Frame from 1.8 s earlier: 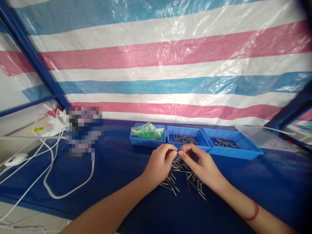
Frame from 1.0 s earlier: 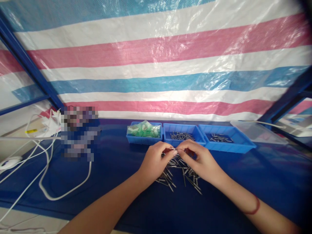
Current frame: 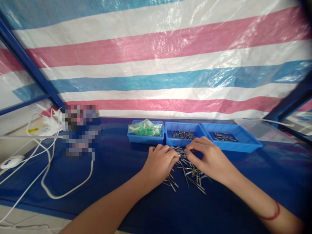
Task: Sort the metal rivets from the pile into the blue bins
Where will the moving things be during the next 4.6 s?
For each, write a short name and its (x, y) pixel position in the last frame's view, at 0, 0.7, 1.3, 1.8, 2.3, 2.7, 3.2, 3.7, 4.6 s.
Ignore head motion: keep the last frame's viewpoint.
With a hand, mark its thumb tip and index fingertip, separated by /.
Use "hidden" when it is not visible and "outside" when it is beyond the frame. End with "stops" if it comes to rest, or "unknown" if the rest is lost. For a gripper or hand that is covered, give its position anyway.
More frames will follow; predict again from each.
left hand: (177, 157)/(177, 160) (177, 151)/(178, 147) (178, 152)/(176, 149) (177, 161)/(177, 159) (175, 150)/(177, 151) (178, 151)/(179, 151) (178, 151)/(178, 144) (180, 162)/(177, 158) (179, 152)/(183, 151)
right hand: (187, 150)/(187, 154) (184, 147)/(184, 150) (187, 148)/(185, 150) (225, 133)/(230, 139) (187, 151)/(186, 151) (184, 147)/(186, 151) (188, 150)/(187, 153) (227, 133)/(229, 135) (179, 161)/(174, 157)

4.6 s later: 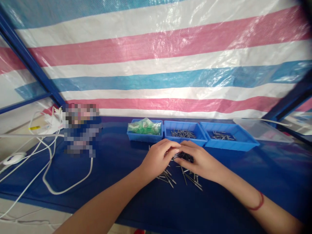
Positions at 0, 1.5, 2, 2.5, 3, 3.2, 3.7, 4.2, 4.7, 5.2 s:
metal rivet: hidden hidden hidden (175, 149) (179, 147) (180, 145) (206, 125) hidden hidden hidden
left hand: (177, 150)/(181, 149) (180, 164)/(179, 154) (176, 153)/(176, 155) (175, 146)/(178, 140) (178, 151)/(179, 149) (178, 150)/(178, 150) (180, 156)/(177, 149) (175, 158)/(176, 161) (174, 148)/(176, 150) (175, 147)/(176, 148)
right hand: (178, 159)/(173, 155) (218, 130)/(220, 132) (184, 151)/(182, 153) (176, 154)/(176, 158) (183, 145)/(183, 150) (183, 146)/(182, 148) (211, 130)/(210, 133) (212, 131)/(212, 134) (176, 156)/(173, 153) (180, 151)/(177, 152)

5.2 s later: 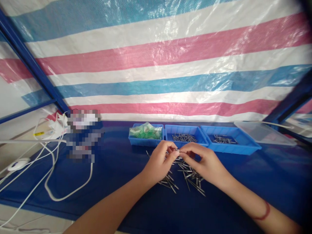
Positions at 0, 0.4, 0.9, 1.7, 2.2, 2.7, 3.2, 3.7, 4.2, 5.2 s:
left hand: (177, 152)/(177, 152) (177, 154)/(177, 155) (177, 153)/(178, 154) (195, 192)/(194, 173) (186, 168)/(186, 167) (182, 158)/(181, 158) (182, 160)/(180, 159) (179, 156)/(178, 151) (171, 160)/(169, 151) (195, 188)/(179, 156)
right hand: (182, 155)/(179, 157) (183, 152)/(184, 152) (184, 152)/(182, 154) (203, 141)/(202, 143) (191, 156)/(187, 158) (184, 156)/(181, 156) (183, 153)/(184, 156) (193, 149)/(192, 149) (216, 142)/(218, 144) (194, 170)/(191, 165)

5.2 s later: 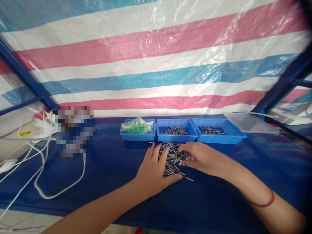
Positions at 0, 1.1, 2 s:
metal rivet: hidden (171, 153) (171, 147)
left hand: (182, 178)/(169, 149) (170, 154)/(173, 154) (168, 152)/(169, 153)
right hand: (182, 162)/(180, 157) (174, 157)/(174, 160) (175, 149)/(173, 151)

